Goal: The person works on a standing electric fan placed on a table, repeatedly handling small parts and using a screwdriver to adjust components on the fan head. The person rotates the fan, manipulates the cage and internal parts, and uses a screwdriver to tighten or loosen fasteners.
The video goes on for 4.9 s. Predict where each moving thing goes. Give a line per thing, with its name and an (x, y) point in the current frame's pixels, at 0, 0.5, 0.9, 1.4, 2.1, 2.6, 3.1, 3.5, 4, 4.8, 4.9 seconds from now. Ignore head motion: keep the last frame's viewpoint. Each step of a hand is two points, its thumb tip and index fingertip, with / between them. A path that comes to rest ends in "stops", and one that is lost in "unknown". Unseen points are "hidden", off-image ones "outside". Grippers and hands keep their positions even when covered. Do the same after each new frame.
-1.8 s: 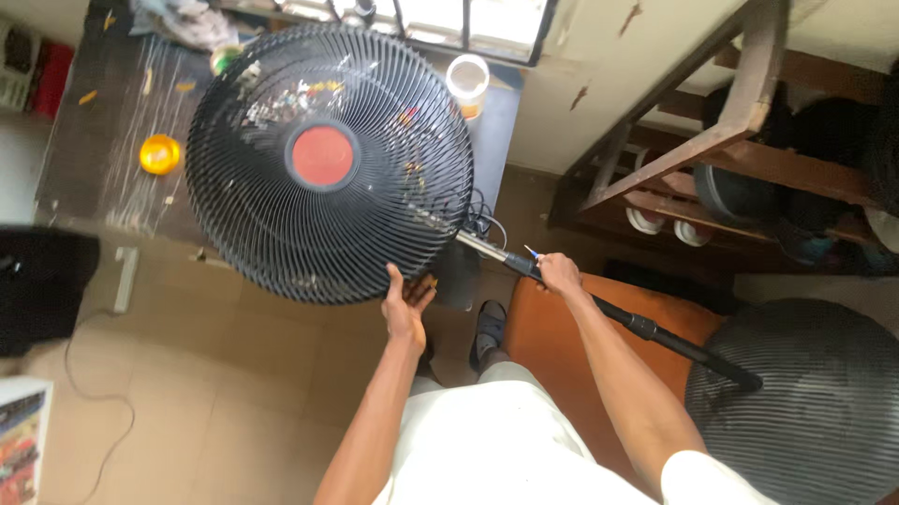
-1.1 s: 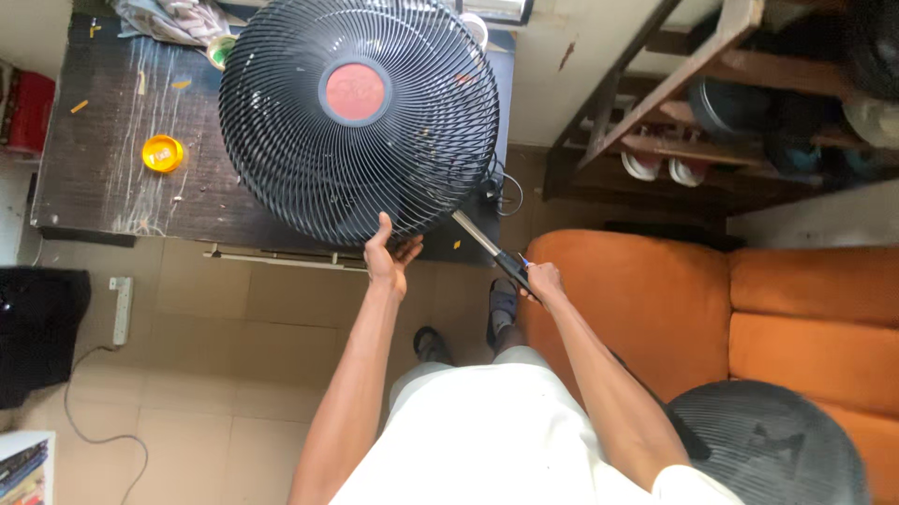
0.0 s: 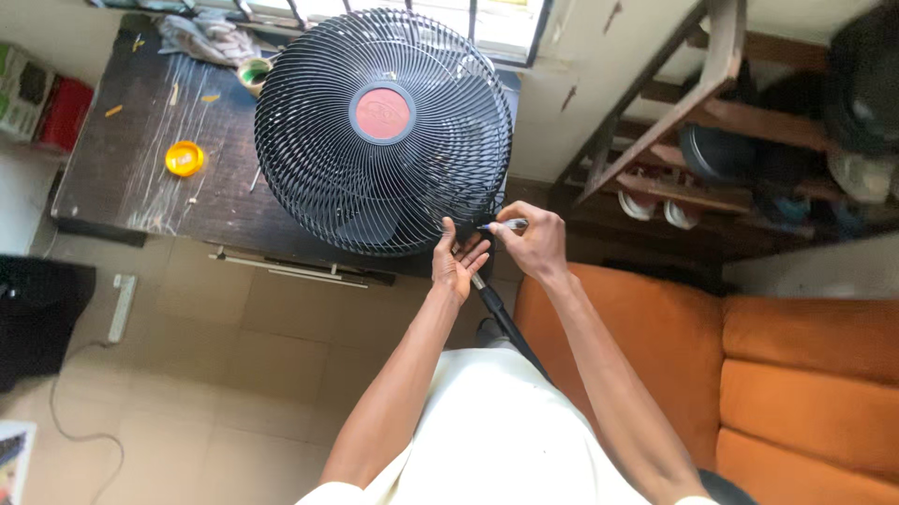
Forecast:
black standing fan with red hub: (382, 123) (370, 137) (377, 128) stops
small blue and clear screwdriver: (506, 224) (493, 207) (490, 203) (486, 206) (475, 210) hidden hidden hidden hidden hidden hidden
left hand: (444, 222)/(468, 230) (418, 223)/(456, 225) stops
right hand: (490, 225)/(501, 220) (477, 211)/(487, 205) (473, 210)/(483, 206) (472, 211)/(481, 206) (476, 210)/(464, 176) (462, 211)/(462, 181) (464, 206)/(464, 177) (464, 208)/(465, 183) (468, 208)/(468, 186) (476, 212)/(459, 182) (468, 211)/(460, 186)

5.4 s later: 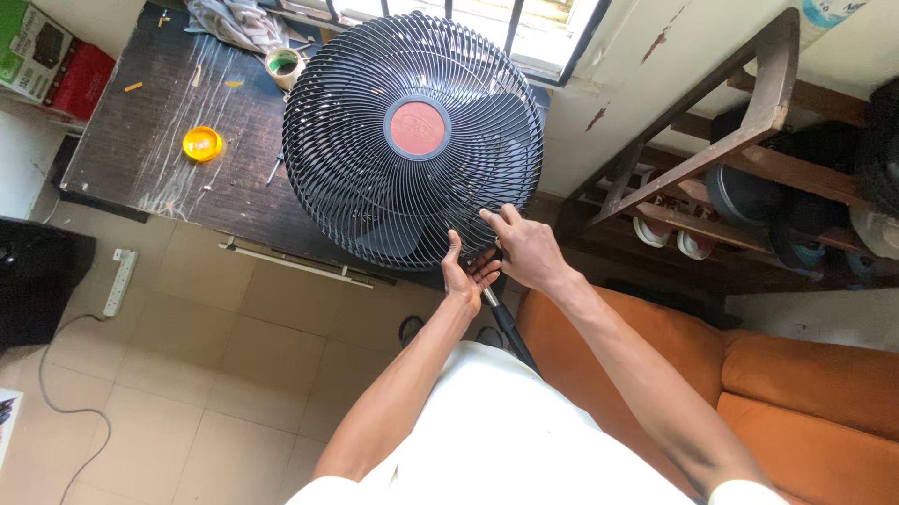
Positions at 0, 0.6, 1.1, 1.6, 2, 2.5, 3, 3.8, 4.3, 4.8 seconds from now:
small blue and clear screwdriver: hidden hidden hidden (546, 244) (449, 305) (283, 328) (142, 292) (169, 141) (183, 130) (183, 130)
small silver screw: hidden hidden hidden hidden hidden hidden hidden (90, 167) (167, 140) (260, 155)
left hand: (448, 232)/(486, 246) (450, 232)/(485, 243) (449, 233)/(485, 246) (471, 262)/(483, 270) (437, 300)/(438, 296) (287, 316)/(295, 311) (164, 279)/(174, 273) (79, 173)/(94, 172) (154, 134)/(169, 135) (254, 154)/(267, 154)
right hand: (503, 250)/(485, 213) (508, 240)/(492, 206) (505, 235)/(497, 202) (539, 235)/(543, 242) (457, 303)/(454, 307) (290, 329)/(294, 331) (150, 311)/(160, 312) (189, 156)/(184, 160) (216, 164)/(218, 162) (337, 236)/(341, 230)

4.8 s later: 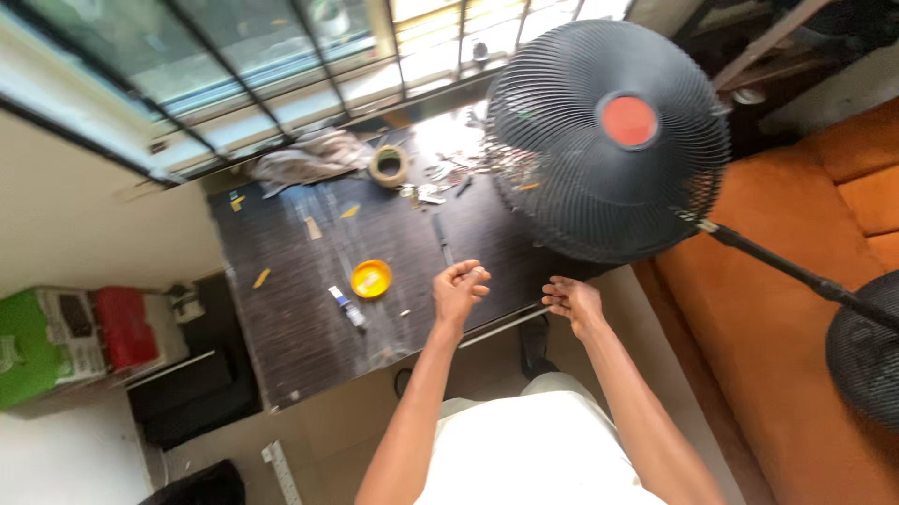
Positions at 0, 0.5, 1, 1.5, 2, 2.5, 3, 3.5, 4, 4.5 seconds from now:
black standing fan with red hub: (618, 133) (604, 149) (602, 168) (591, 169) (601, 163) (622, 138) (591, 141) (599, 148) (587, 180) (653, 165)
left hand: (478, 271)/(477, 264) (522, 190)/(477, 212) (507, 224)/(476, 238) (492, 218)/(478, 233) (528, 210)/(519, 208) (715, 236)/(717, 229) (713, 245)/(704, 255) (728, 206)/(724, 219) (755, 189)/(753, 191) (733, 146)/(726, 138)
right hand: (563, 288)/(555, 282) (711, 192)/(685, 197) (681, 222)/(671, 215) (662, 236)/(658, 214) (653, 240)/(657, 217) (705, 245)/(701, 241) (805, 269)/(795, 268) (809, 217)/(800, 212) (783, 189)/(762, 202) (757, 115)/(749, 120)

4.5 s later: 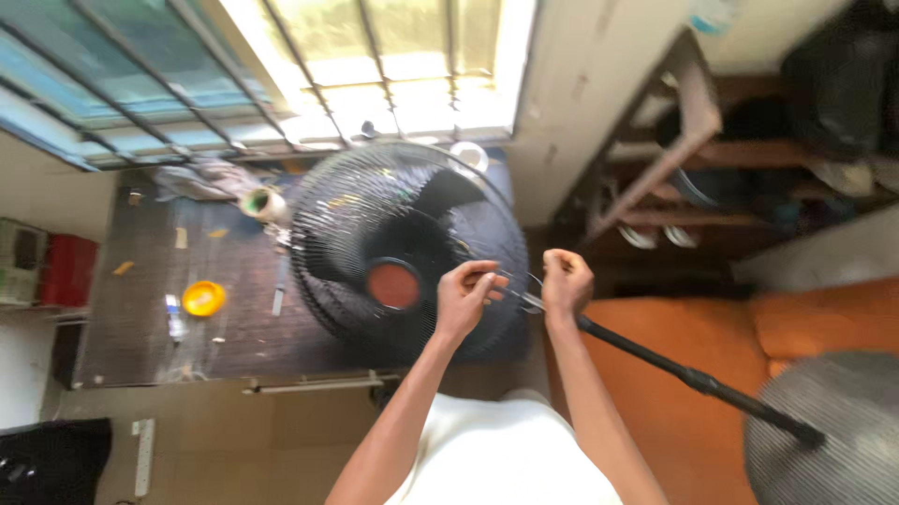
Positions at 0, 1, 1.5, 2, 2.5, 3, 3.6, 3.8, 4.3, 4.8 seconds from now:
black standing fan with red hub: (403, 267) (410, 264) (410, 271) (435, 261) stops
small silver screw: hidden hidden hidden hidden hidden hidden hidden (192, 292) (253, 295) (342, 324)
left hand: (490, 274)/(494, 264) (299, 222)/(298, 225) (307, 258)/(284, 253) (270, 312)/(263, 296) (204, 322)/(209, 319) (173, 336)/(179, 331) (170, 323)/(179, 318) (190, 290)/(201, 292) (254, 288)/(260, 302) (342, 316)/(348, 332)
right hand: (551, 253)/(550, 255) (519, 210)/(516, 218) (413, 211)/(411, 198) (271, 316)/(265, 314) (216, 307)/(220, 305) (228, 281)/(233, 275) (220, 273)/(226, 276) (193, 283)/(197, 286) (241, 294)/(248, 295) (336, 326)/(337, 324)

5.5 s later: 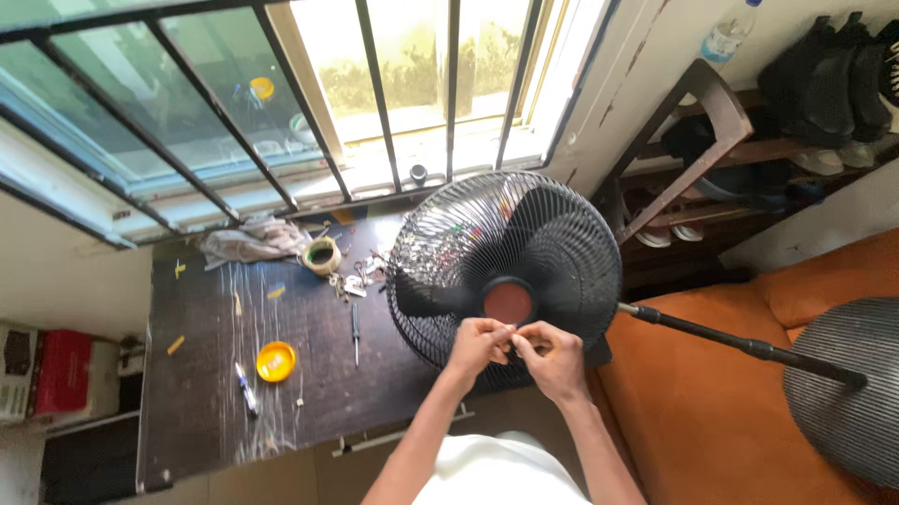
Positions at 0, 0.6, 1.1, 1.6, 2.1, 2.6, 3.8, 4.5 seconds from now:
small silver screw: (513, 332) (487, 276) (530, 210) (526, 182) (525, 155) (522, 151) hidden hidden
left hand: (510, 327)/(512, 336) (490, 274)/(492, 285) (486, 176)/(487, 168) (527, 196)/(500, 168) (522, 152)/(523, 165) (515, 154)/(516, 163) (474, 329)/(410, 323) (436, 350)/(440, 350)
right hand: (516, 335)/(516, 333) (492, 281)/(493, 282) (531, 211)/(532, 214) (529, 185)/(529, 188) (528, 152)/(527, 158) (529, 147)/(526, 154) (574, 268)/(618, 238) (568, 354)/(596, 332)

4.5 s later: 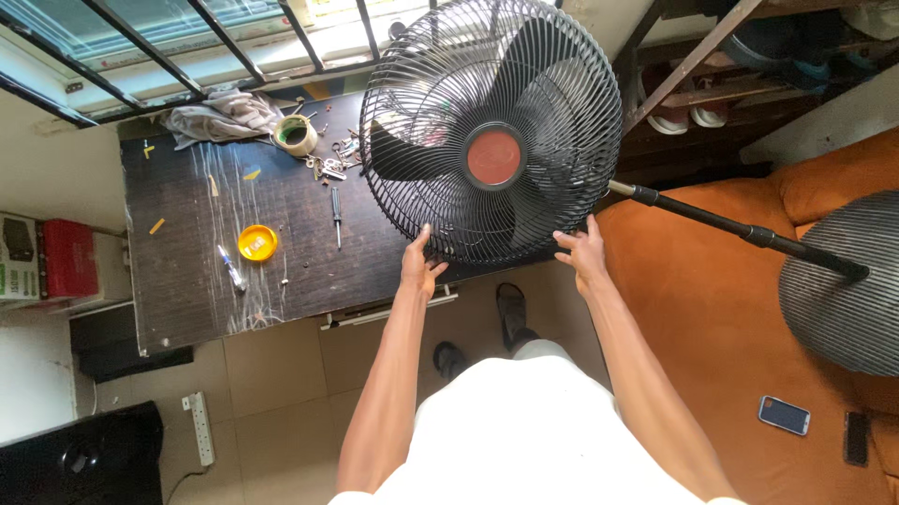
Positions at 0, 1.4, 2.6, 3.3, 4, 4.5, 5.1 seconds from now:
black standing fan with red hub: (493, 143) (513, 92) (490, 165) (470, 175) (487, 160) (502, 136) (492, 140)
left hand: (424, 229)/(430, 232) (431, 216)/(436, 213) (423, 233)/(426, 267) (503, 250)/(502, 271) (512, 242)/(509, 246) (527, 221)/(535, 207) (516, 219)/(529, 210)
right hand: (558, 236)/(592, 216) (603, 183)/(596, 185) (630, 167)/(625, 158) (560, 188)/(548, 196) (574, 175)/(574, 188) (599, 146)/(613, 171) (588, 148)/(602, 171)

